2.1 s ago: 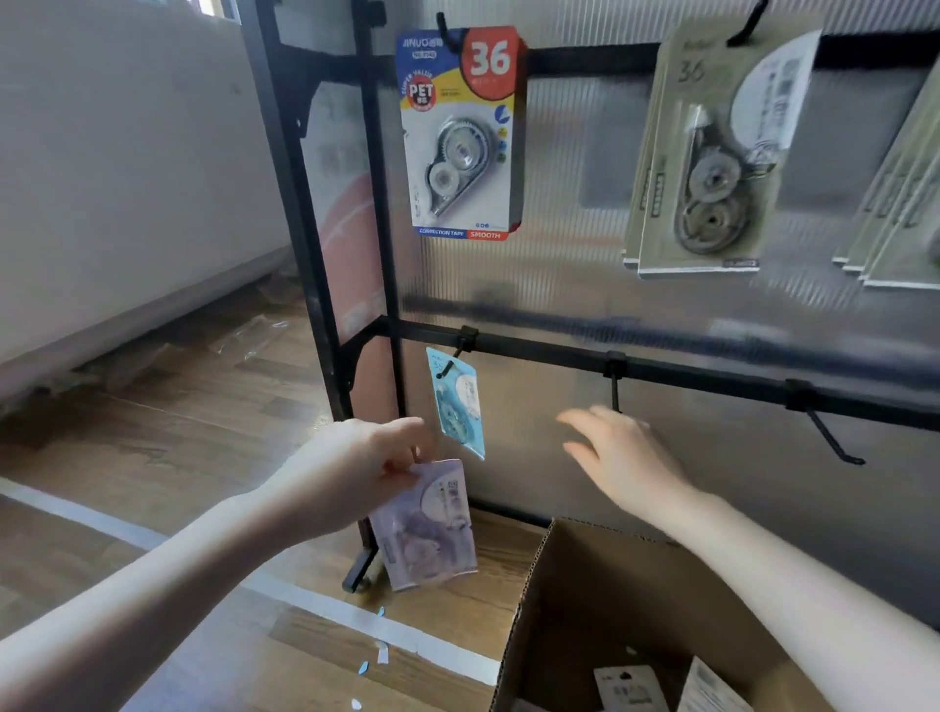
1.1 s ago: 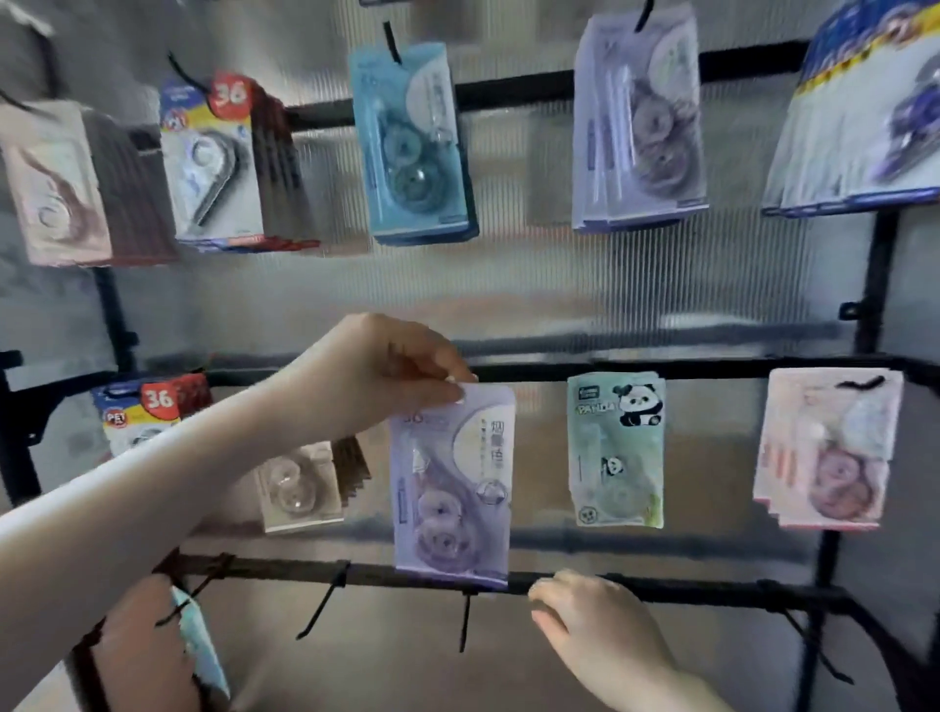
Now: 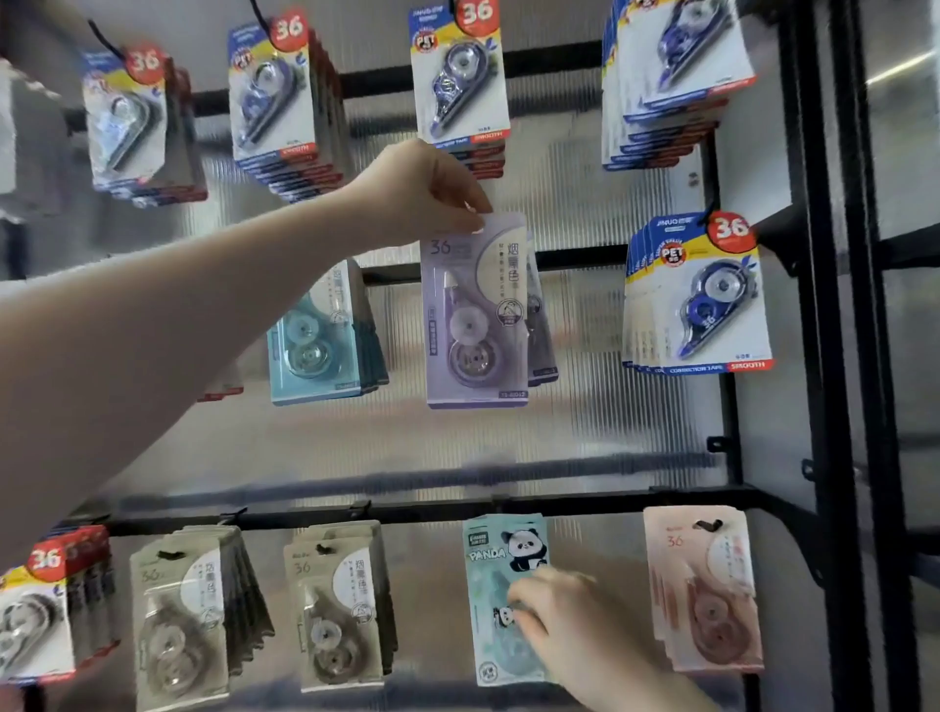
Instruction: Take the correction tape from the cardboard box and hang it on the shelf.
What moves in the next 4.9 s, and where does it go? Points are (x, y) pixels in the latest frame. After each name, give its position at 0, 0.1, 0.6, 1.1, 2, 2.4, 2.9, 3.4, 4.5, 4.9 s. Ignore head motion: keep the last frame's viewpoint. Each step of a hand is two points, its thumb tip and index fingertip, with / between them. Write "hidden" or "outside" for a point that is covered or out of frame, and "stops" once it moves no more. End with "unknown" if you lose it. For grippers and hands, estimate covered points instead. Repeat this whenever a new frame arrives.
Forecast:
purple correction tape pack: (476, 311) (483, 300) (493, 303) (506, 295) (504, 309) hidden hidden hidden hidden hidden
left hand: (477, 221)/(486, 211) (481, 211)/(493, 200) (478, 224)/(488, 213) (497, 211)/(506, 202) (408, 316)/(410, 279) outside outside outside outside outside
right hand: (508, 593)/(500, 592) (509, 582)/(502, 580) (501, 515)/(503, 528) (511, 515)/(510, 525) (455, 564)/(452, 565) outside outside outside outside outside

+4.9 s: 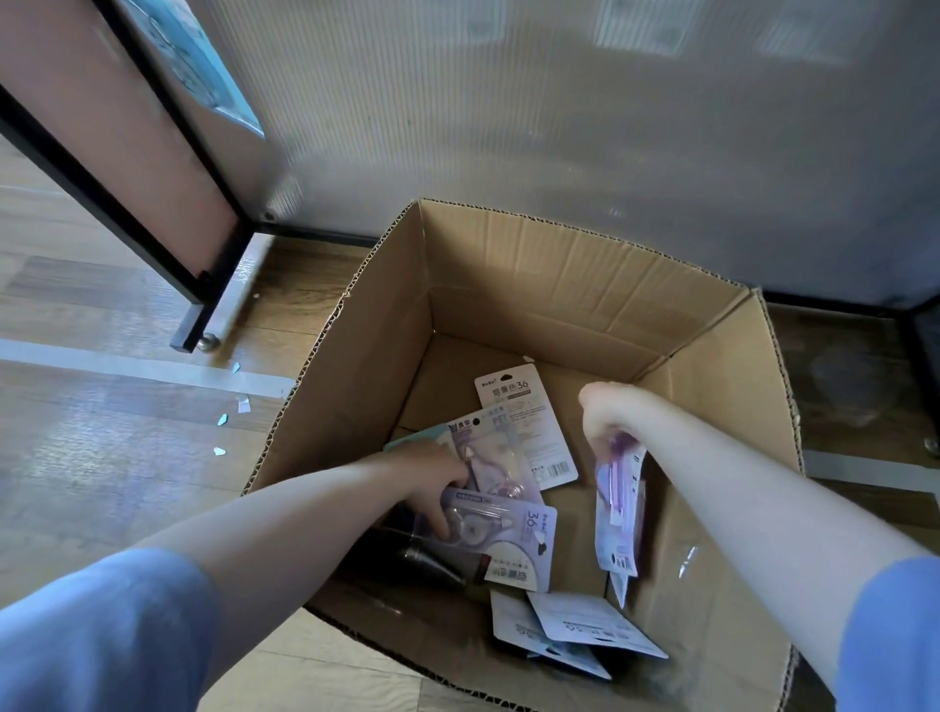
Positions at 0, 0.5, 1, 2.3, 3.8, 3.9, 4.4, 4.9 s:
purple correction tape pack: (492, 537) (510, 535) (461, 494) (438, 472) (534, 65) (493, 9) (417, 75) (442, 82)
pink-lilac correction tape pack: (618, 506) (586, 524) (587, 531) (625, 464) (761, 231) (740, 244) (729, 161) (795, 78)
left hand: (453, 535)/(452, 497) (512, 541)/(516, 506) (478, 495)/(518, 468) (470, 437)/(497, 441) outside outside outside outside
right hand: (610, 460)/(602, 441) (602, 469)/(575, 452) (590, 498)/(535, 463) (557, 466)/(542, 466) (807, 157)/(817, 169) (792, 166)/(814, 179) (813, 68)/(833, 74) outside

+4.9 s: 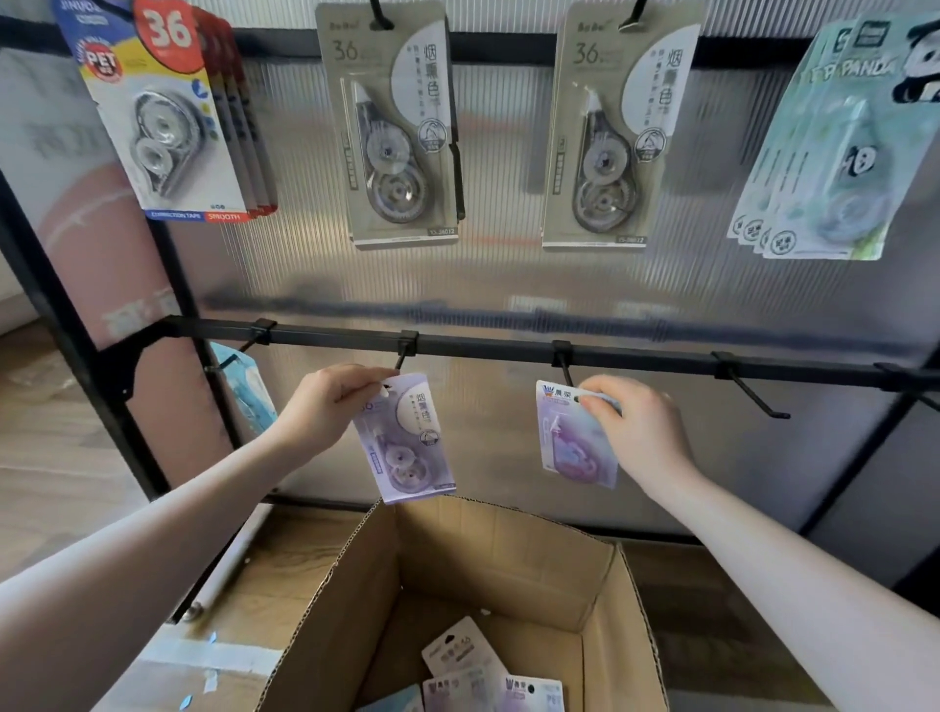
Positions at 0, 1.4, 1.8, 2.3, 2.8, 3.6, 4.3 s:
purple correction tape pack: (404, 439) (405, 407) stops
pink-lilac correction tape pack: (577, 436) (556, 404) stops
pink-lilac correction tape pack: (533, 696) (533, 696) (533, 696) (533, 696) outside (515, 675) (403, 596)
blue correction tape pack: (394, 702) (394, 702) (394, 702) (394, 702) outside (388, 687) (287, 550)
left hand: (370, 386)/(391, 371) (364, 441)/(341, 399) (415, 576)/(414, 520) (412, 702)/(414, 662) outside/(412, 711) (423, 628)/(416, 616) (287, 477)/(300, 469)
right hand: (589, 395)/(581, 393) (602, 423)/(624, 393) (543, 563)/(539, 549) (537, 651)/(535, 638) (527, 711)/(526, 676) (539, 608)/(548, 622) (474, 511)/(475, 528)

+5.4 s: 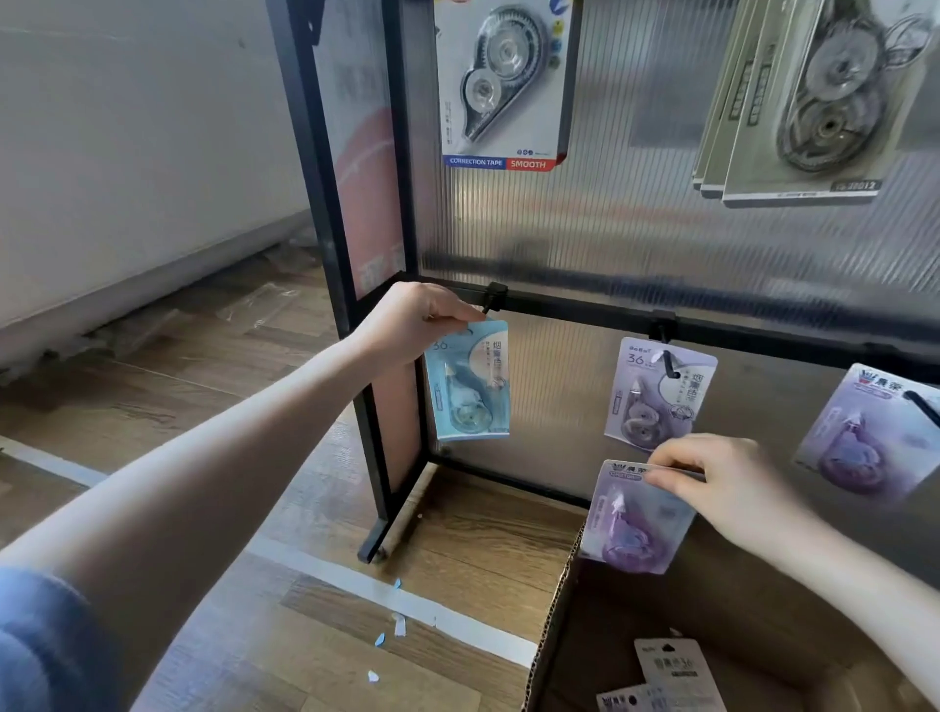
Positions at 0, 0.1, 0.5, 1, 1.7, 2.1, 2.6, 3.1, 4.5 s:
pink-lilac correction tape pack: (637, 518) (639, 522) (656, 512) (746, 530) outside outside (938, 503) (901, 468) (893, 444)
left hand: (457, 323)/(476, 313) (456, 320)/(479, 312) (458, 316)/(484, 310) (461, 311)/(476, 301) (633, 444)/(625, 399) (739, 499)/(697, 450) (706, 526)/(695, 488) (701, 543)/(697, 504) (637, 689)/(621, 623)
right hand: (645, 474)/(645, 482) (648, 479)/(646, 486) (666, 464)/(662, 472) (748, 463)/(747, 482) outside outside outside outside/(935, 422) (772, 667)/(754, 658)

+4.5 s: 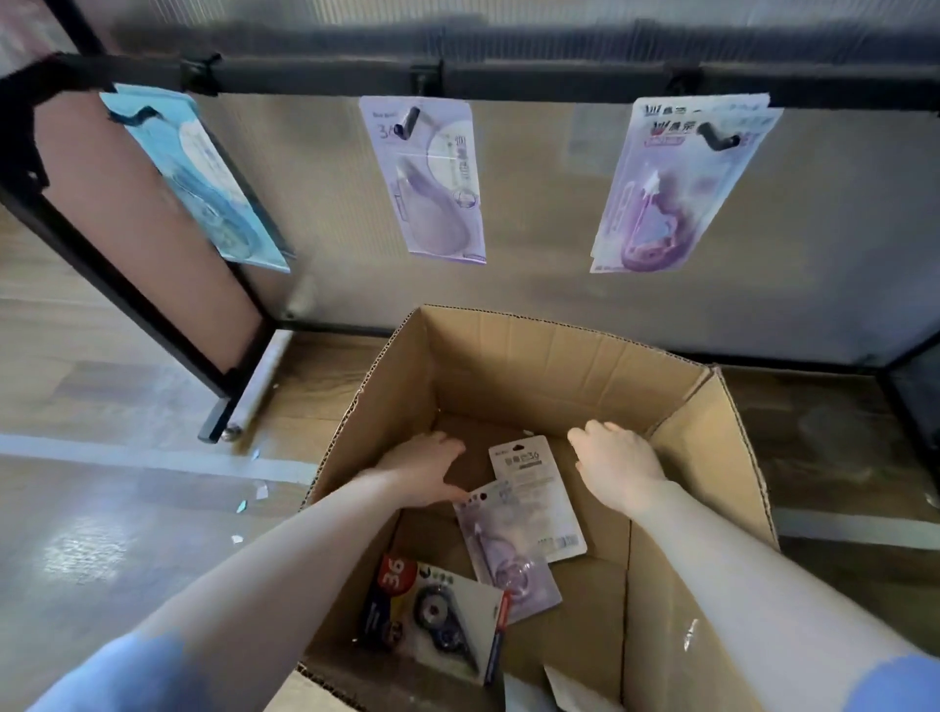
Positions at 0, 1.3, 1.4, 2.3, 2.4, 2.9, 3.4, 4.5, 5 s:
pink PET correction tape pack: (507, 552) (492, 537) (488, 531) (453, 464) (452, 446) (396, 376) (221, 357) (336, 337) (475, 288)
purple correction tape pack with white back: (538, 496) (556, 514) (562, 508) (609, 438) (614, 432) (628, 350) (396, 199) (411, 190) (421, 152)
left hand: (471, 490)/(464, 439) (477, 494)/(464, 503) (474, 489)/(460, 498) (457, 408)/(437, 412) (455, 389)/(431, 391) (390, 292)/(365, 299) (232, 260)/(199, 266) (317, 246)/(309, 260) (488, 183)/(463, 198)
right hand: (587, 444)/(577, 439) (548, 459)/(560, 455) (560, 456)/(567, 452) (614, 393)/(623, 399) (617, 386)/(631, 393) (624, 274)/(641, 289) (377, 93)/(387, 118) (437, 79)/(426, 74) (633, 246)/(606, 241)

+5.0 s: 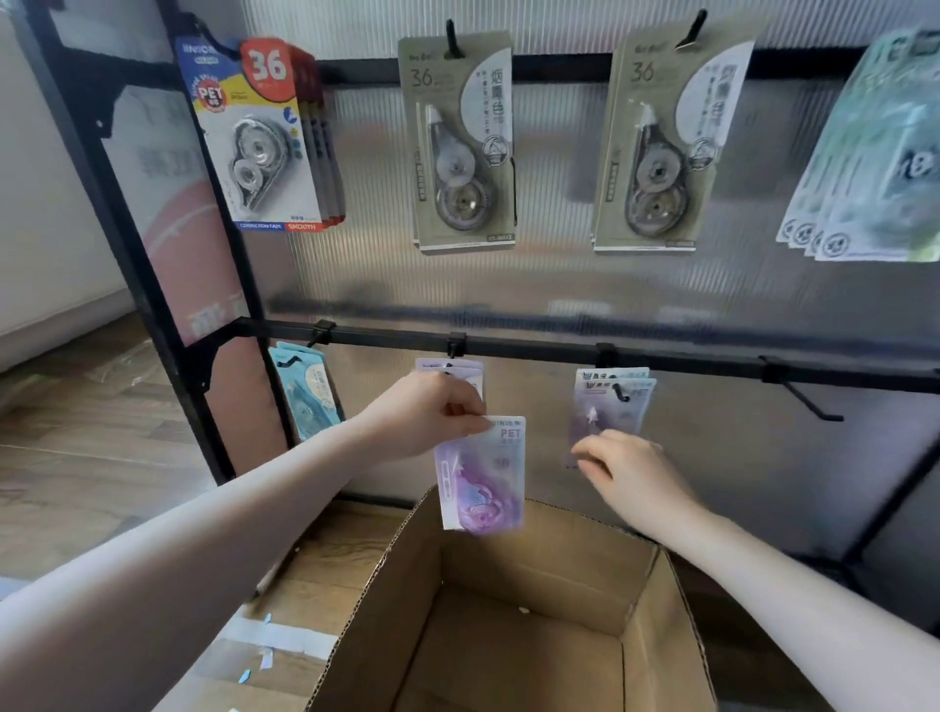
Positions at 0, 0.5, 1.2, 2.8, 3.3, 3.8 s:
pink PET correction tape pack: (482, 474) (592, 444) (599, 436) (628, 423) stops
left hand: (491, 418)/(477, 424) (624, 388)/(617, 390) (616, 385)/(622, 384) outside unknown
right hand: (579, 453)/(565, 447) (679, 480)/(661, 483) (700, 517)/(681, 516) outside unknown

